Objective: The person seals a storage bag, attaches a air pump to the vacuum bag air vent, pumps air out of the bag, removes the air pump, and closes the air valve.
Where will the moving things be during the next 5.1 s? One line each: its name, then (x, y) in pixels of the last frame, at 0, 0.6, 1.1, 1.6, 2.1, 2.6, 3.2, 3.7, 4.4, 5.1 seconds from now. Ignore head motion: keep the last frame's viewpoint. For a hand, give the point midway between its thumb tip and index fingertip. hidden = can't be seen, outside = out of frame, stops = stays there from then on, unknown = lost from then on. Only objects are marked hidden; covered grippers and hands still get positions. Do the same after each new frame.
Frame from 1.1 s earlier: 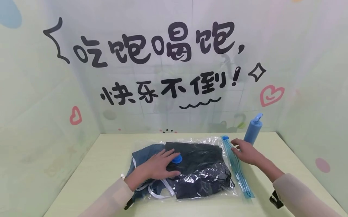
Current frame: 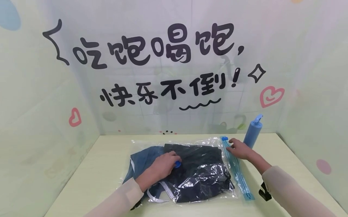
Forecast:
clear vacuum bag with dark clothes: (182, 172) (176, 174) (174, 173) (172, 174) (172, 174) stops
small blue zipper slider clip: (225, 139) (219, 140) (219, 141) (218, 140) (217, 139) (220, 142) (222, 153) (226, 165) (227, 174) (230, 184)
round blue valve cap: (177, 163) (170, 166) (169, 163) (167, 160) stops
left hand: (173, 163) (165, 167) (166, 164) (204, 138) (209, 139) (209, 136) (208, 134) stops
right hand: (223, 145) (219, 147) (216, 140) (215, 140) (213, 139) (213, 142) (216, 155) (220, 166) (223, 177) (226, 188)

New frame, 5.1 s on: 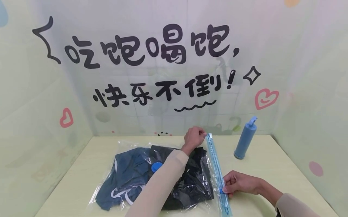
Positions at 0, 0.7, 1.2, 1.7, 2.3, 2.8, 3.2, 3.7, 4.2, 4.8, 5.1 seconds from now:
clear vacuum bag with dark clothes: (164, 177) (163, 177) (164, 176) (165, 176) (172, 175) (176, 173) stops
small blue zipper slider clip: (223, 190) (226, 207) (231, 206) (231, 206) (231, 206) (231, 206) (231, 206) hidden hidden hidden hidden
left hand: (201, 135) (200, 134) (199, 140) (190, 170) (162, 170) (164, 167) unknown
right hand: (220, 191) (222, 205) (216, 191) (210, 170) (217, 167) (220, 165) unknown

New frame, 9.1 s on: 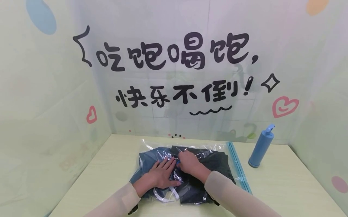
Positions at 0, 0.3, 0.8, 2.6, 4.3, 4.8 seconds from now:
round blue valve cap: (179, 162) (180, 164) (180, 161) (251, 170) stops
right hand: (174, 163) (175, 164) (173, 163) (244, 172) (260, 157) (255, 144)

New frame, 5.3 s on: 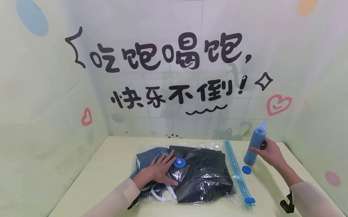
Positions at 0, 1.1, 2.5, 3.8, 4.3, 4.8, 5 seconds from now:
blue hand air pump: (256, 145) (221, 127) (181, 142) (180, 147) stops
right hand: (248, 144) (214, 127) (173, 140) (173, 145) (173, 145) (173, 143) (172, 136)

